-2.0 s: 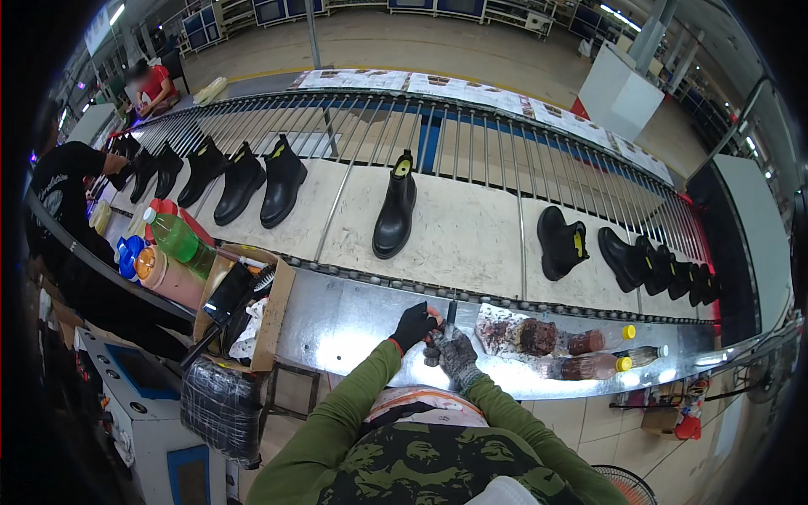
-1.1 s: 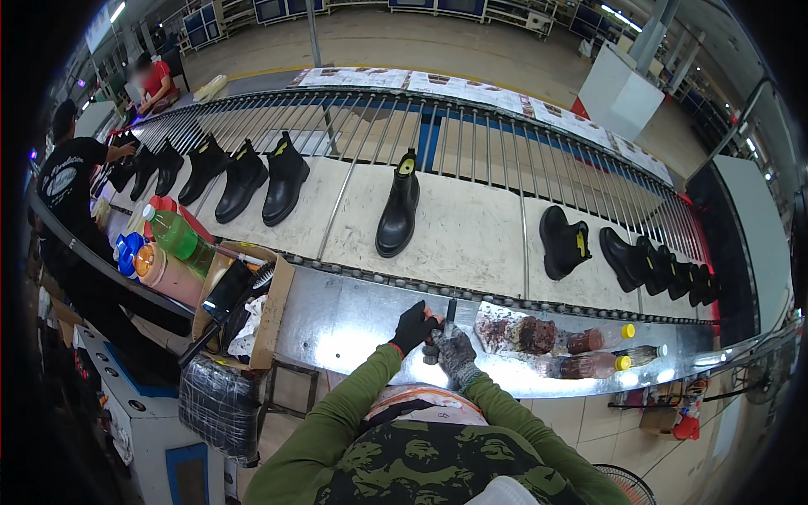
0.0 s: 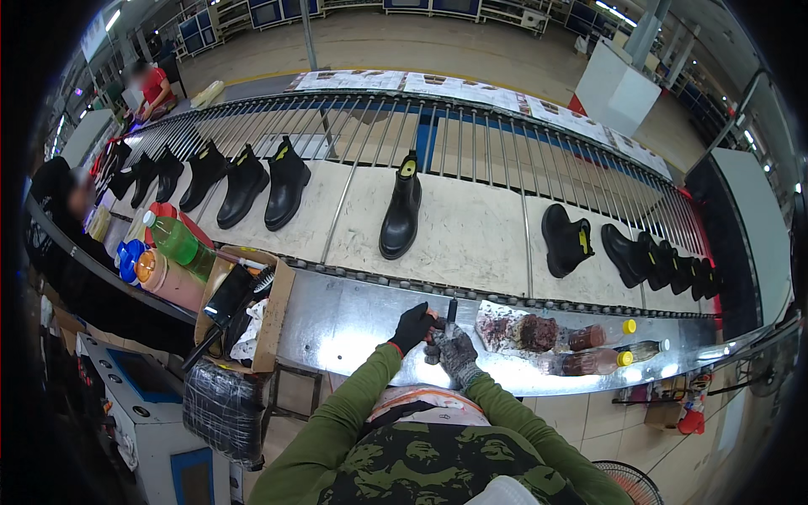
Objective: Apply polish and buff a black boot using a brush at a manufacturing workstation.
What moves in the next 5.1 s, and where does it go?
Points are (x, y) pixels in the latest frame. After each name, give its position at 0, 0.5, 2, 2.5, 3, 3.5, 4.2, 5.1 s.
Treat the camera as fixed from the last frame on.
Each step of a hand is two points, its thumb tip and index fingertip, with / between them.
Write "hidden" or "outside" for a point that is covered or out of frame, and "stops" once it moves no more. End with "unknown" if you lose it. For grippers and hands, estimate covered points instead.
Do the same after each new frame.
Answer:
black ankle boot with yellow lining: (401, 210) (401, 210) (416, 210) (416, 269) (421, 324) (422, 332) (422, 336) (432, 341)
pen-like polish applicator with black tip: (452, 316) (450, 317) (444, 312) (439, 316) (464, 307) (490, 344) (519, 381) (524, 373)
left hand: (435, 311)/(431, 317) (437, 316)/(437, 324) (411, 203)/(392, 190) (385, 266)/(381, 246) (403, 332)/(386, 315) (392, 257)/(405, 258) (389, 251)/(408, 271) (344, 279)/(390, 300)
right hand: (434, 332)/(434, 321) (437, 333)/(438, 319) (433, 325)/(447, 307) (430, 328)/(441, 312) (449, 322)/(451, 310) (479, 361)/(492, 335) (509, 392)/(528, 375) (521, 384)/(524, 378)

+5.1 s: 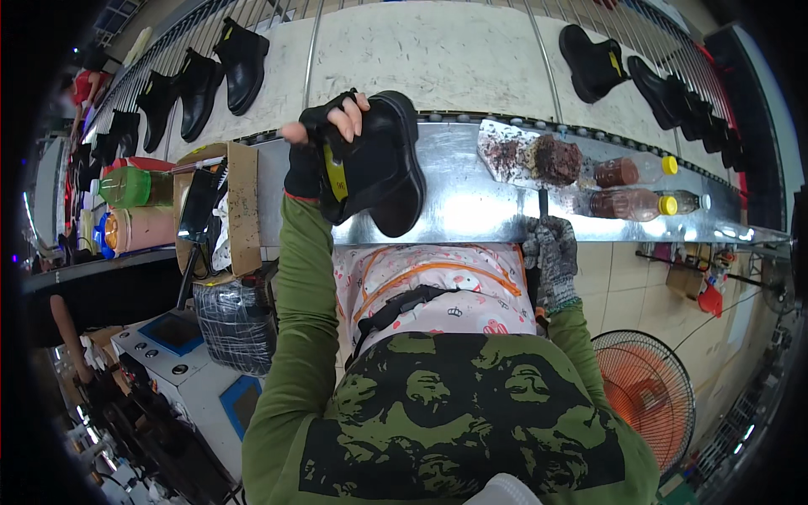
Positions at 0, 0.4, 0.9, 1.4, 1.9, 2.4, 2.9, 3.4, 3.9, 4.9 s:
black ankle boot with yellow lining: (379, 164) (395, 171) (405, 176) (407, 175) (409, 174) (399, 170) (365, 158) (352, 149) stops
pen-like polish applicator with black tip: (544, 212) (534, 212) (494, 178) (484, 175) (483, 172) (475, 167) (431, 158) (416, 166) (434, 184) (453, 195)
left hand: (279, 127)/(350, 136) (281, 182)/(359, 179) (299, 189)/(379, 187) (296, 191)/(380, 187) (297, 187)/(379, 184) (291, 176)/(371, 178) (256, 145)/(326, 148) (248, 122)/(300, 120) (249, 116)/(295, 109) (284, 105)/(297, 101)
right hand: (542, 226)/(544, 219) (548, 241)/(546, 218) (509, 247)/(505, 194) (508, 244)/(494, 196) (513, 234)/(493, 191) (513, 224)/(486, 187) (478, 201)/(444, 176) (450, 181)/(428, 180) (452, 194)/(440, 195) (506, 184)/(460, 197)

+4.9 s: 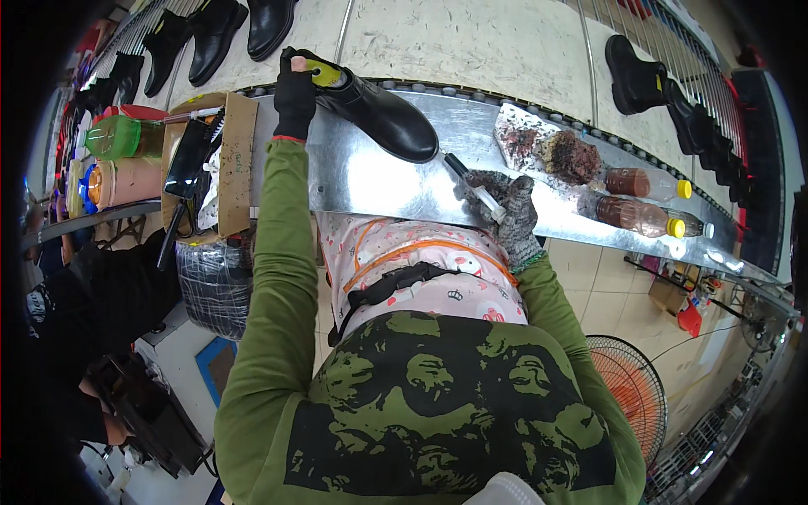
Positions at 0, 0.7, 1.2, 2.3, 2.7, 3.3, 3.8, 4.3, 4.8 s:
black ankle boot with yellow lining: (367, 114) (391, 130) (409, 144) (415, 143) (414, 143) (379, 141) (362, 133) (344, 157) (350, 148)
pen-like polish applicator with black tip: (466, 175) (491, 152) (474, 150) (486, 208) (494, 222) (561, 193) (562, 198) (564, 196) (560, 208)
left hand: (296, 56)/(311, 54) (363, 127)/(319, 104) (379, 186)/(346, 155) (406, 196)/(391, 168) (404, 182)/(398, 162) (330, 161)/(332, 147) (293, 107)/(283, 96) (287, 171)/(300, 160) (311, 166)/(305, 145)
right hand: (523, 174)/(471, 178) (523, 161)/(491, 154) (486, 161)/(472, 156) (520, 232)/(492, 218) (525, 267)/(499, 237) (580, 224)/(571, 191) (535, 199)/(545, 189) (540, 198)/(546, 191) (537, 218)/(540, 207)

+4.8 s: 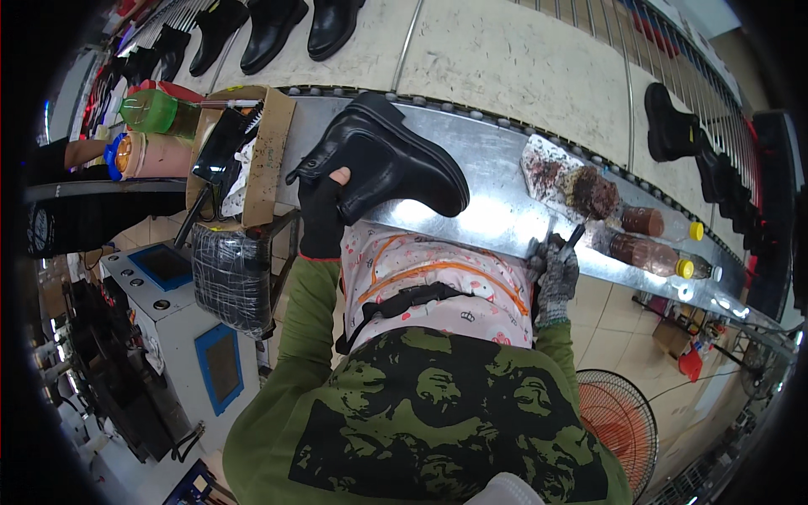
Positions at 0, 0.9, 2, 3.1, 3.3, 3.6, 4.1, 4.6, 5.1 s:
black ankle boot with yellow lining: (379, 160) (394, 173) (476, 29) (499, 35) stops
pen-like polish applicator with black tip: (573, 240) (542, 214) (517, 180) (531, 180) (531, 177) (530, 175) (531, 175) (528, 173) (523, 174)
left hand: (341, 172)/(336, 151) (341, 190)/(324, 146) (482, 29)/(457, 15) (470, 126)/(464, 115) (473, 139)/(468, 125) (474, 136)/(469, 125) (475, 136)/(471, 126) (474, 138)/(467, 123) (470, 139)/(466, 123)
right hand: (551, 247)/(554, 237) (523, 217)/(527, 211) (498, 190)/(506, 179) (512, 190)/(523, 169) (511, 189)/(522, 175) (511, 188)/(522, 176) (511, 187)/(525, 170) (513, 187)/(523, 173) (507, 186)/(527, 166)

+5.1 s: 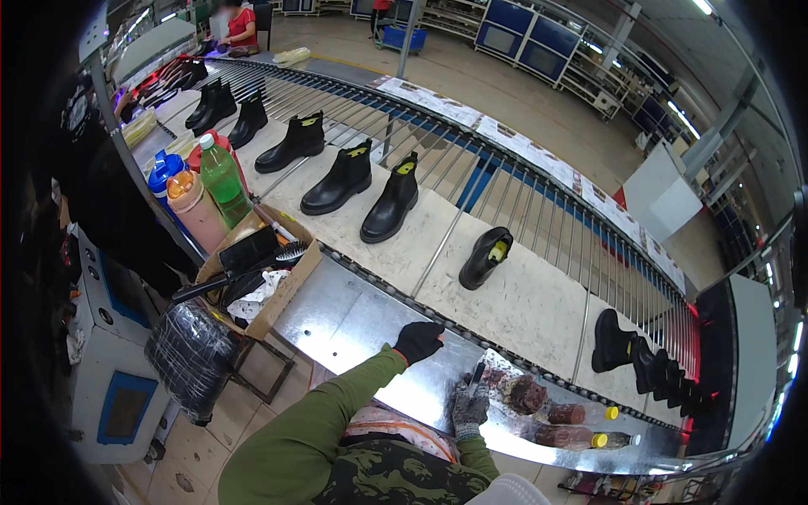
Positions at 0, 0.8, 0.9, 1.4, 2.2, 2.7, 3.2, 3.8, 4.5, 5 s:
pen-like polish applicator with black tip: (476, 377) (478, 377) (479, 375) (478, 377) (497, 406) (511, 432) (510, 435) (532, 428) stops
right hand: (461, 385)/(480, 372) (462, 384)/(477, 373) (462, 385)/(476, 374) (460, 388)/(469, 377) (476, 406)/(483, 402) (494, 436)/(506, 430) (499, 440)/(513, 435) (530, 439)/(542, 428) stops

